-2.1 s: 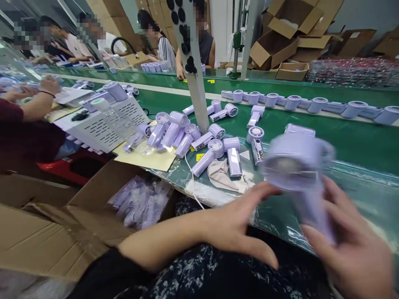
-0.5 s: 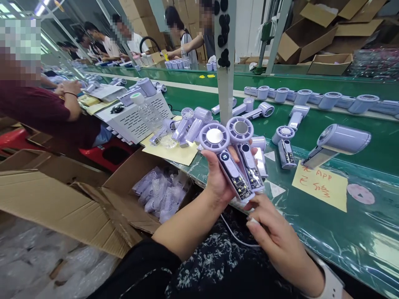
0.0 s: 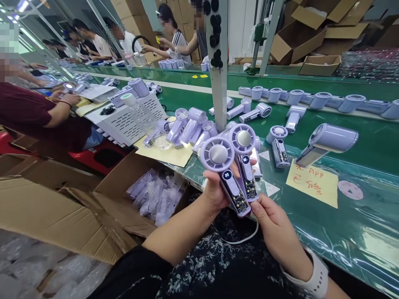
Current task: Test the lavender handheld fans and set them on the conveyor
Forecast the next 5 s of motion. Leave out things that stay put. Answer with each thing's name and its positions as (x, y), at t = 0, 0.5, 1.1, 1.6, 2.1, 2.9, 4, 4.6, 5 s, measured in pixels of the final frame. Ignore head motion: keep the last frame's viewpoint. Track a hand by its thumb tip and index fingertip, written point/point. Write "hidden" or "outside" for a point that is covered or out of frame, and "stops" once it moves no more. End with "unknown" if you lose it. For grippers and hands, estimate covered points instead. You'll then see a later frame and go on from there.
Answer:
lavender handheld fan: (224, 170) (224, 165) (232, 162) (231, 164) (230, 164) (281, 191) (308, 191) (303, 194) (304, 196)
lavender handheld fan: (245, 158) (246, 159) (252, 162) (253, 162) (251, 163) hidden (261, 173) (261, 178) (260, 178)
white charging cable: (240, 241) (228, 241) (234, 246) (235, 244) (235, 243) (247, 227) stops
left hand: (204, 171)/(237, 178) (204, 163)/(238, 176) (254, 185)/(244, 171) (250, 189)/(241, 172) (218, 167)/(241, 173) unknown
right hand: (252, 201)/(250, 220) (238, 212)/(245, 237) (245, 201)/(251, 229) (244, 205)/(247, 229) (243, 204)/(243, 224) (280, 200)/(273, 183) (302, 210)/(288, 190) (300, 200)/(284, 198) (301, 201)/(287, 197)

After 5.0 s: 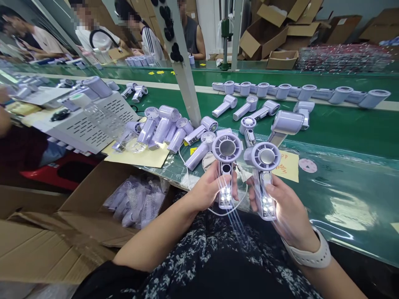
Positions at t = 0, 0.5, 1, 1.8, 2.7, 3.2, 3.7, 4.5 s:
lavender handheld fan: (265, 176) (269, 179) (270, 184) (275, 183) (280, 187) (307, 185) (334, 183) outside
lavender handheld fan: (226, 166) (224, 166) (235, 177) (238, 174) (249, 180) (125, 252) (197, 165) outside
left hand: (234, 176)/(232, 172) (235, 175)/(231, 169) (231, 177)/(231, 169) (236, 186)/(232, 165) (243, 204)/(240, 178) (218, 216)/(224, 211) (214, 183)/(228, 159) (207, 146)/(208, 143)
right hand: (261, 181)/(252, 180) (271, 178)/(261, 177) (276, 178)/(260, 177) (286, 173)/(272, 170) (262, 199)/(265, 174) unknown

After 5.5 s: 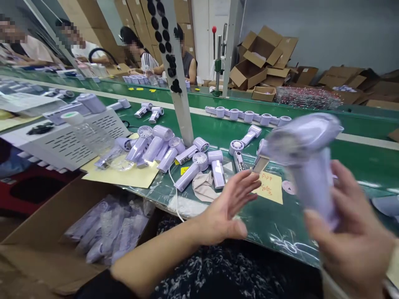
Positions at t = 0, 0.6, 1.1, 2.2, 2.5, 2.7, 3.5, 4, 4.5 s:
lavender handheld fan: (309, 162) (168, 194) (178, 184) (170, 188) (181, 195) (175, 185) (211, 208) (212, 210) (214, 213)
lavender handheld fan: hidden (193, 171) (219, 165) (215, 171) (218, 173) (208, 169) hidden hidden hidden
white charging cable: (178, 209) (209, 246) (192, 263) (196, 261) (199, 268) (209, 259) (169, 190) stops
left hand: (242, 217)/(250, 176) (145, 202)/(182, 198) (157, 175)/(198, 184) (148, 178)/(192, 189) (157, 195)/(202, 196) (153, 181)/(194, 185) (206, 200)/(232, 219) (208, 201)/(232, 229) (210, 204)/(233, 233)
right hand: (274, 210)/(284, 186) (228, 191)/(229, 193) (207, 228)/(212, 248) (213, 219)/(213, 239) (218, 214)/(217, 239) (227, 216)/(228, 233) (212, 221)/(225, 219) (213, 224)/(226, 220) (214, 226)/(228, 222)

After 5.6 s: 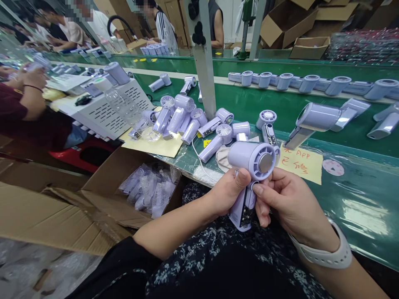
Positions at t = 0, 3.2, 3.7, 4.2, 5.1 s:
lavender handheld fan: (249, 180) (182, 160) (172, 174) (173, 174) (175, 173)
lavender handheld fan: hidden (200, 154) (187, 155) hidden hidden
lavender handheld fan: (349, 114) hidden hidden (256, 178) (256, 178)
lavender handheld fan: (387, 122) hidden hidden hidden (262, 161)
left hand: (242, 168)/(261, 204) (151, 144)/(196, 168) (142, 163)/(188, 177) unknown

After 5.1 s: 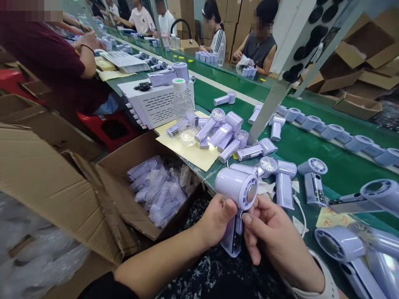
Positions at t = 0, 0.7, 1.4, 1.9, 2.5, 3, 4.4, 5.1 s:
lavender handheld fan: (236, 203) (259, 210) (259, 212) (260, 214) (258, 212) (251, 208) hidden outside
lavender handheld fan: hidden hidden hidden hidden hidden (266, 187) (340, 210) (307, 211)
left hand: (230, 197)/(254, 214) (252, 199)/(272, 224) (251, 201)/(268, 234) (250, 203)/(268, 235) (244, 197)/(267, 213) (223, 184)/(252, 215) outside/(384, 235) (369, 243)/(350, 214)
right hand: (235, 215)/(246, 218) (254, 220)/(266, 223) (255, 220)/(268, 227) (255, 226)/(269, 231) (252, 219)/(262, 222) (275, 214)/(280, 232) unknown

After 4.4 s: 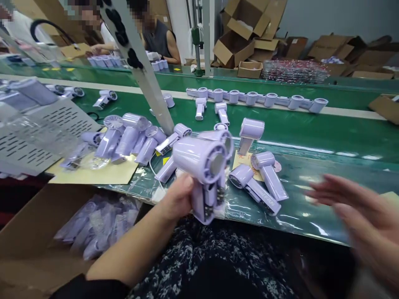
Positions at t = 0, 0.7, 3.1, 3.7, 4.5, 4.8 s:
lavender handheld fan: (199, 173) (211, 180) (207, 209) (398, 201) hidden hidden
lavender handheld fan: (219, 162) (208, 175) hidden (386, 177) hidden hidden
lavender handheld fan: (252, 187) (252, 187) (252, 187) (252, 187) (189, 187) (159, 184)
lavender handheld fan: (268, 173) (268, 173) (268, 173) (268, 173) (188, 156) (174, 155)
white charging cable: (152, 166) (152, 166) (152, 166) (152, 166) (152, 166) (210, 207)
left hand: (196, 180)/(219, 168) (193, 183)/(206, 165) (230, 246)/(218, 169) (244, 185)/(241, 167) (179, 191)/(197, 187) (168, 195)/(175, 188)

